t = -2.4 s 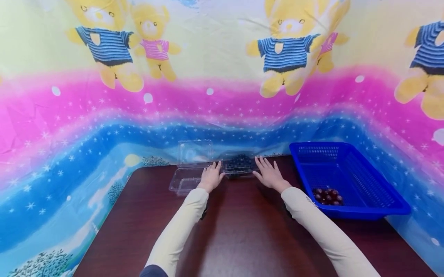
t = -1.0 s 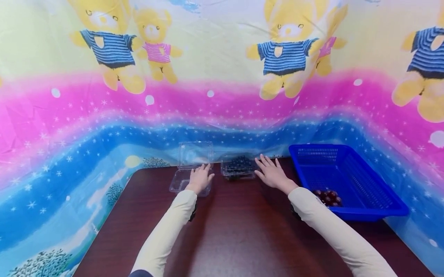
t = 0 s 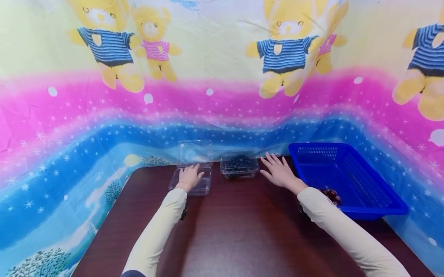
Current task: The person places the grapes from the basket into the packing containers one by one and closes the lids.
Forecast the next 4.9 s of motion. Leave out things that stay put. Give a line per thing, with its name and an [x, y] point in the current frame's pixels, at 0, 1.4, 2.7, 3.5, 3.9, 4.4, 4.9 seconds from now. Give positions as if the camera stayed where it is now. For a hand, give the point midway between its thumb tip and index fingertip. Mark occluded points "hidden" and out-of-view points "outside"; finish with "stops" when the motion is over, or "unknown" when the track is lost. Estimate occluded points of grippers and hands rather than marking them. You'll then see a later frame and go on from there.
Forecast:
left hand: [203, 168] [187, 171] [179, 177] [175, 178] stops
right hand: [264, 164] [278, 166] unknown

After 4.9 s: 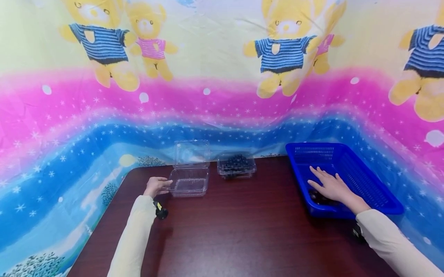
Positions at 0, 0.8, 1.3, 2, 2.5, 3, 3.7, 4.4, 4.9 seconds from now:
empty clear clamshell container: [189, 178] [189, 178] [191, 178] [191, 178] [191, 177] [194, 177] [195, 176] stops
right hand: [313, 176] [318, 182] [316, 185] [319, 191] [323, 195] stops

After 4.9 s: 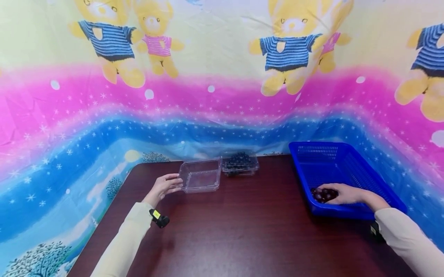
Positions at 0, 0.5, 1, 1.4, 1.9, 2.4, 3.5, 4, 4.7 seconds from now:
empty clear clamshell container: [201, 172] [203, 172] [205, 174] [207, 175] [210, 177] [213, 177] [218, 178] [220, 180] [227, 181]
left hand: [180, 178] [184, 178] [185, 180] [187, 180] [190, 181] [192, 181] [198, 182] [200, 183] [207, 185]
right hand: [325, 197] [325, 197] [324, 195] [322, 194] [322, 194] [321, 193] [322, 185] [322, 181] [325, 177]

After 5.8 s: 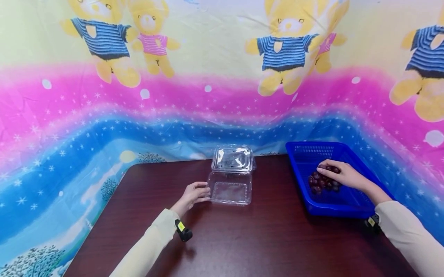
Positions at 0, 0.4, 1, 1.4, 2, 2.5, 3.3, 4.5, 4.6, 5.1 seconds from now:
empty clear clamshell container: [230, 183] [232, 184] [234, 187] [236, 187] [236, 187] stops
bunch of red grapes: [325, 181] [325, 179] [323, 177] [321, 176] [318, 174] [316, 173] [314, 172] [313, 171] [312, 171] [308, 171]
left hand: [210, 187] [212, 187] [215, 190] [216, 191] [217, 191] [219, 191] [219, 190] [222, 189] stops
right hand: [322, 170] [323, 169] [321, 168] [318, 165] [315, 164] [314, 164] [312, 162] [310, 161] [309, 161] [305, 162]

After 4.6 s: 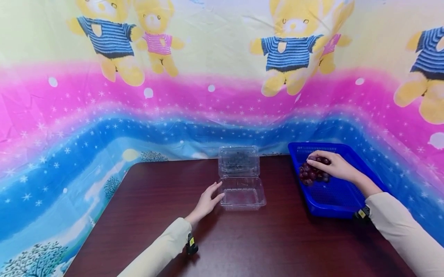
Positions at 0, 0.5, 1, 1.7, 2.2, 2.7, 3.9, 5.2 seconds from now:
bunch of red grapes: [315, 172] [311, 172] [303, 172] [293, 172] [285, 172] [277, 173] [267, 176] [258, 183]
right hand: [312, 162] [308, 162] [301, 163] [289, 164] [282, 164] [274, 165] [263, 168] [253, 176]

